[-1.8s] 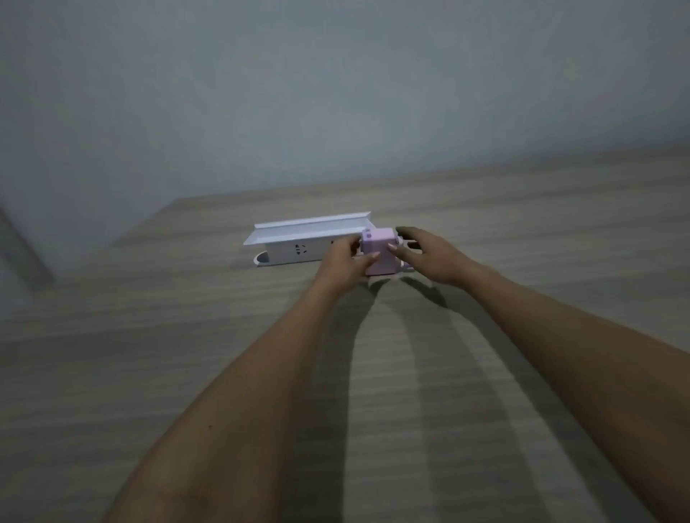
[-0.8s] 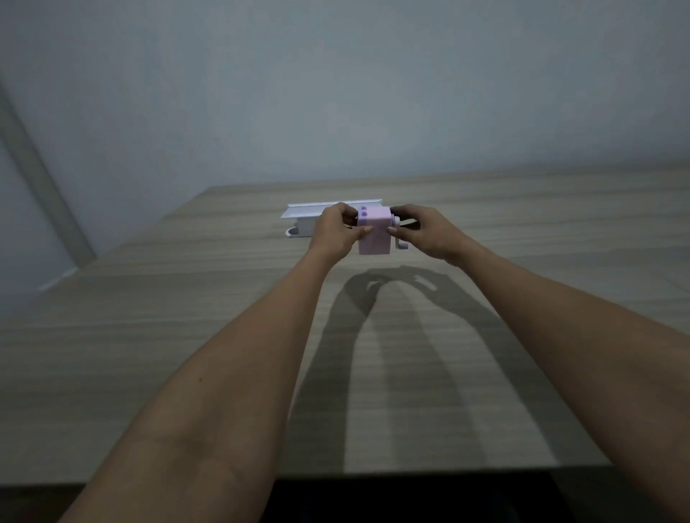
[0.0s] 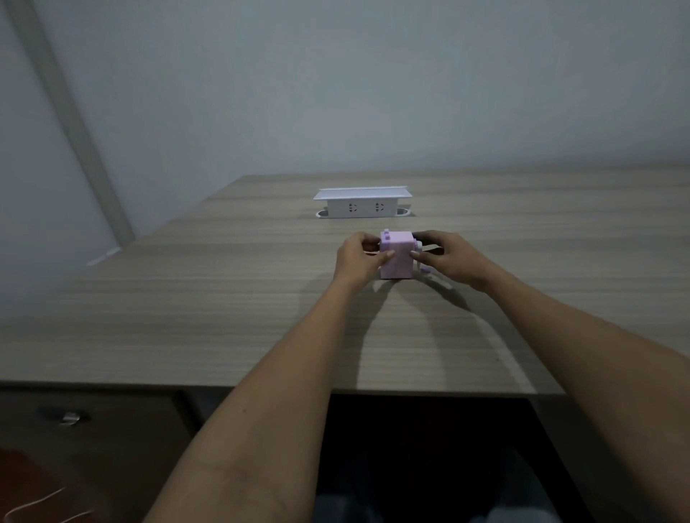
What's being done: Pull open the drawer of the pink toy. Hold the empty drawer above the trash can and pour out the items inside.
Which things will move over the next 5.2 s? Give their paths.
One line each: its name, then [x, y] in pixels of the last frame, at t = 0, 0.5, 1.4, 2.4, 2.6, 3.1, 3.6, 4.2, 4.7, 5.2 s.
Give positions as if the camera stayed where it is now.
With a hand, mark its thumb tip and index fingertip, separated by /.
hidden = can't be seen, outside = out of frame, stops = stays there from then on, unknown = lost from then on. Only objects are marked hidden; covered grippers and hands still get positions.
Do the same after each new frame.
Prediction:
small translucent pink drawer: hidden hidden [350, 260] [501, 209] [575, 214] outside outside outside outside outside
left hand: [390, 257]/[377, 245] [388, 276]/[378, 249] [340, 271]/[333, 247] [492, 225]/[472, 197] [562, 228]/[538, 198] outside outside outside outside outside
right hand: [414, 252]/[409, 235] [410, 262]/[406, 238] [413, 264]/[409, 241] [522, 222]/[514, 201] [600, 227]/[589, 204] outside outside outside outside outside

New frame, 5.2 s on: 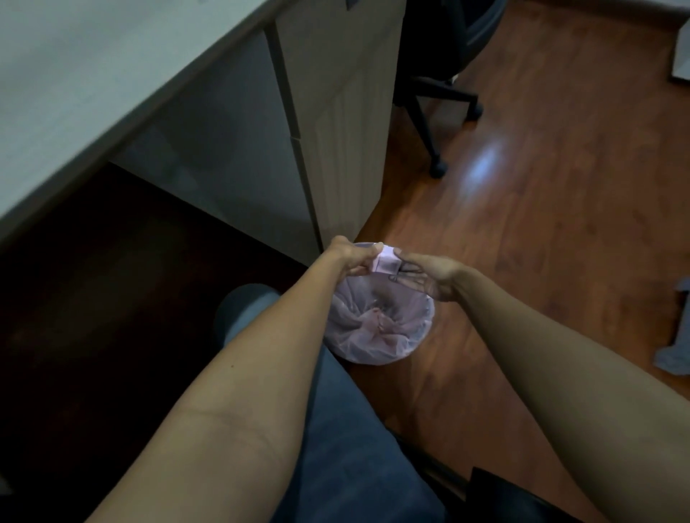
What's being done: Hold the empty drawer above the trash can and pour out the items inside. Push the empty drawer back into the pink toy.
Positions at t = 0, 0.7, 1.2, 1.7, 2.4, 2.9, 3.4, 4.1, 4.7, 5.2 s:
small translucent pink drawer: [387, 260] [389, 261] [388, 257] [376, 251] [357, 214] outside hidden hidden hidden outside
left hand: [384, 247]/[366, 255] [385, 245]/[365, 252] [386, 234]/[362, 250] [369, 256]/[360, 257] [346, 242]/[336, 204] outside unknown
right hand: [393, 252]/[391, 263] [392, 250]/[396, 263] [389, 246]/[391, 260] [382, 253]/[380, 255] [375, 241]/[372, 203] outside unknown

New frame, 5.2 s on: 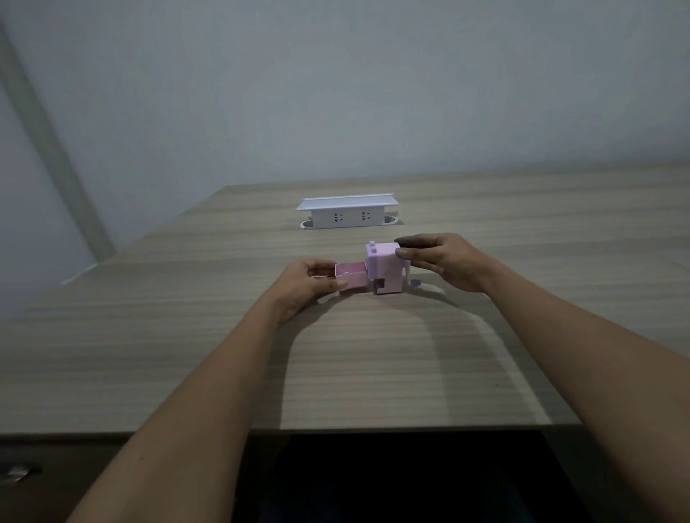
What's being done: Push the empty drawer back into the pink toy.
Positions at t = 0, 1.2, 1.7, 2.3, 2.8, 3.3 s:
pink toy-like pencil sharpener: [385, 267] [384, 267] [384, 268] [394, 238] [402, 216] [400, 218]
left hand: [344, 287]/[338, 270] [372, 290]/[367, 272] [381, 279]/[364, 258] [384, 246]/[380, 232] [395, 221]/[390, 210] [394, 227]/[383, 217]
right hand: [403, 256]/[398, 245] [402, 254]/[398, 246] [401, 259]/[397, 248] [405, 240]/[400, 227] [410, 215]/[408, 202] [407, 222]/[411, 209]

